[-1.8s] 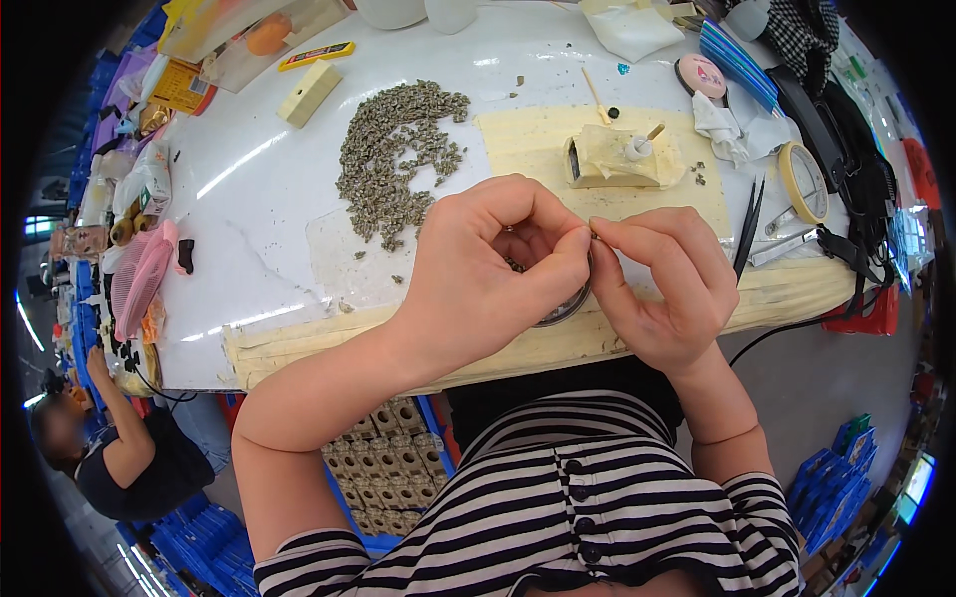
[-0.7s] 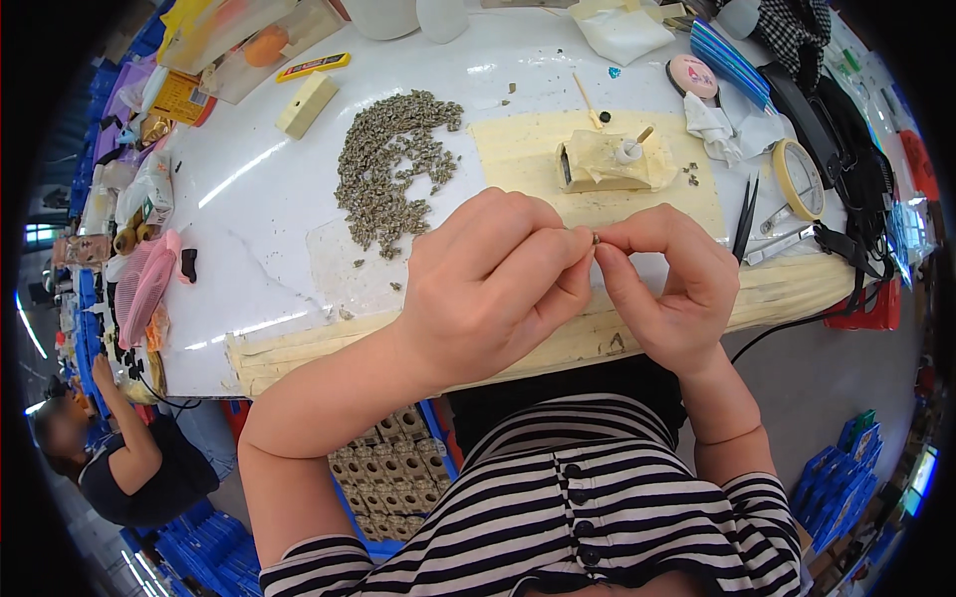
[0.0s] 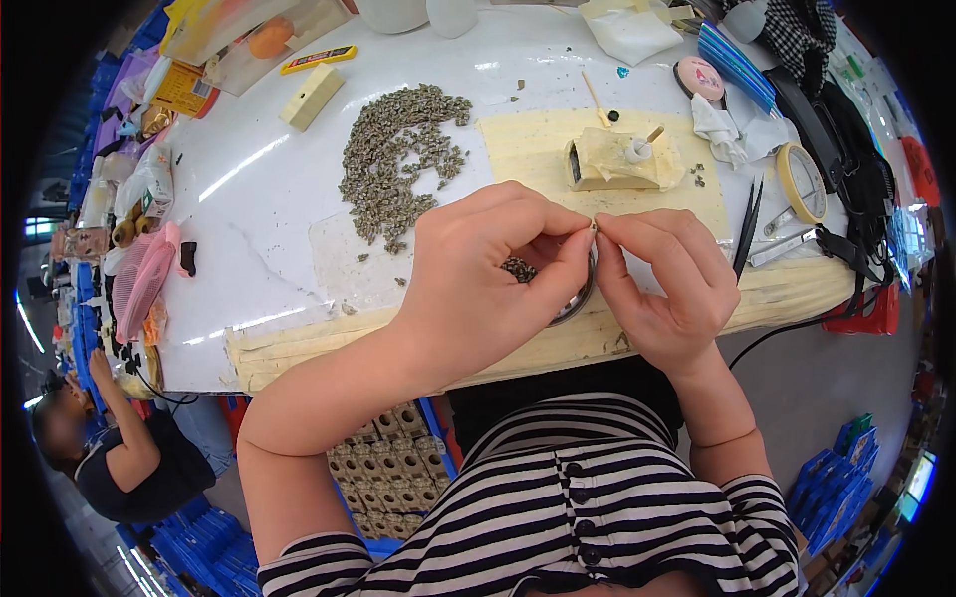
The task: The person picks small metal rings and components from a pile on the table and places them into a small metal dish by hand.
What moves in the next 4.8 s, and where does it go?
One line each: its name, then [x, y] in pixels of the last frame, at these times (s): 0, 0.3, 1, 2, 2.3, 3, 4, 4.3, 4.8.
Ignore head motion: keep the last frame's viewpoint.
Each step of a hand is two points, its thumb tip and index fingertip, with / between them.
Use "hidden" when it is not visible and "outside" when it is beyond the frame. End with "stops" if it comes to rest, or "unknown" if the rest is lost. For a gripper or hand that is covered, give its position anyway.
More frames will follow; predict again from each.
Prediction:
small metal component: [593, 224] [590, 227] [590, 243] [596, 233] [595, 235] [595, 233] [593, 232] [595, 246] [597, 231]
left hand: [570, 243]/[580, 227] [576, 247]/[575, 241] [573, 265]/[574, 265] [584, 249]/[584, 247] [585, 250]/[583, 242] [579, 251]/[582, 243] [582, 244]/[580, 245] [588, 252]/[585, 256] [587, 245]/[583, 249]
right hand: [607, 241]/[611, 219] [604, 244]/[606, 222] [603, 253]/[612, 247] [604, 249]/[611, 224] [605, 250]/[612, 225] [604, 249]/[614, 235] [603, 248]/[613, 232] [605, 252]/[614, 245] [607, 244]/[616, 231]

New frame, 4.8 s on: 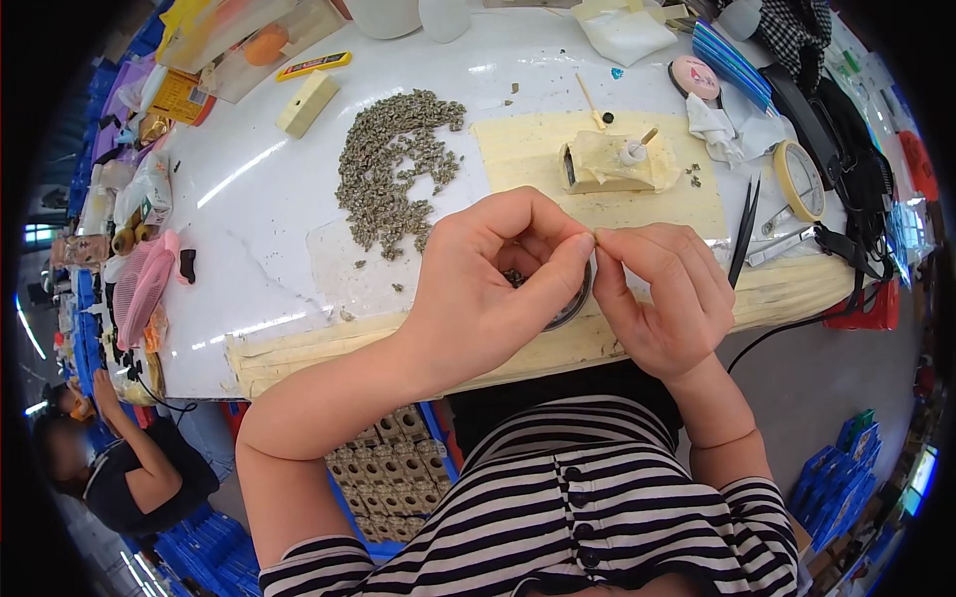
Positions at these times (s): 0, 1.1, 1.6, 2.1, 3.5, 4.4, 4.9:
left hand: [583, 248]/[579, 252] [575, 256]/[572, 255] [576, 251]/[577, 250] [562, 246]/[565, 241] [584, 270]/[575, 268] [577, 264]/[571, 264] [577, 263]/[573, 263]

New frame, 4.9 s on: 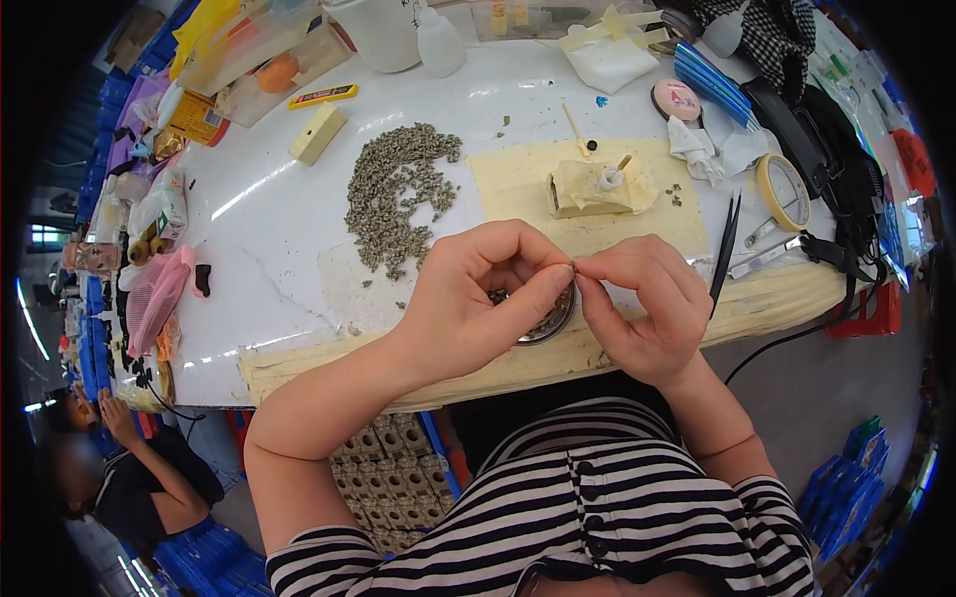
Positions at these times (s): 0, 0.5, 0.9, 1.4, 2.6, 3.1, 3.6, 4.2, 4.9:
left hand: [561, 281]/[558, 281] [559, 282]/[558, 282] [559, 280]/[557, 269] [538, 276]/[562, 264] [541, 276]/[554, 265] [541, 277]/[552, 269] [544, 270]/[554, 261] [544, 274]/[555, 261] [540, 267]/[556, 252]

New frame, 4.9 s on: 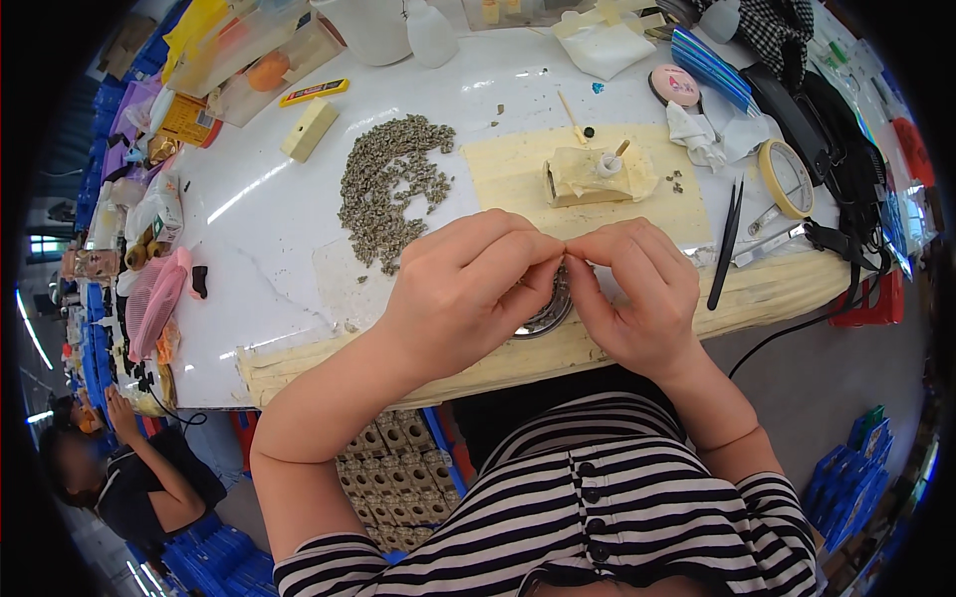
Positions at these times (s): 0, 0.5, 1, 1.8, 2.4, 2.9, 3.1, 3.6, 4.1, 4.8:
left hand: [537, 258]/[553, 243] [541, 267]/[554, 259] [543, 271]/[546, 262] [548, 267]/[548, 262] [552, 273]/[545, 275] [551, 282]/[544, 282] [549, 276]/[541, 276] [561, 281]/[553, 280] [546, 271]/[549, 262] [554, 277]/[555, 266]
right hand: [576, 258]/[579, 248] [577, 266]/[580, 259] [576, 267]/[583, 263] [574, 262]/[580, 249] [573, 274]/[577, 261] [574, 278]/[578, 268] [576, 273]/[580, 263] [577, 275]/[583, 268] [577, 264]/[581, 250] [579, 273]/[584, 262]

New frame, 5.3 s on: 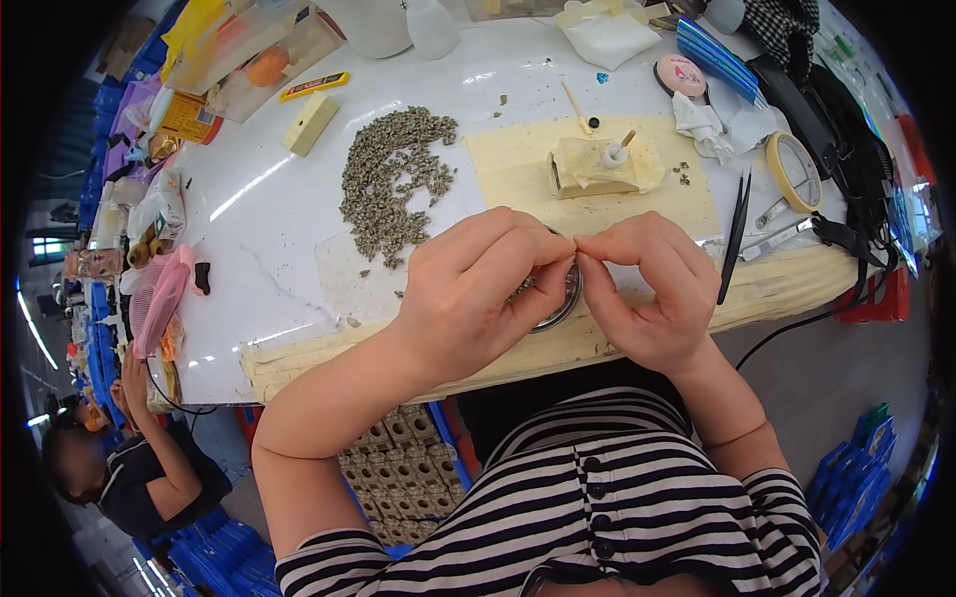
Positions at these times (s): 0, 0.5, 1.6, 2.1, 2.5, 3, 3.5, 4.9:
left hand: [548, 255]/[558, 247] [538, 258]/[563, 244] [534, 262]/[553, 250] [540, 285]/[558, 263] [540, 271]/[557, 256] [546, 260]/[556, 256] [551, 269]/[549, 259] [563, 275]/[553, 272]

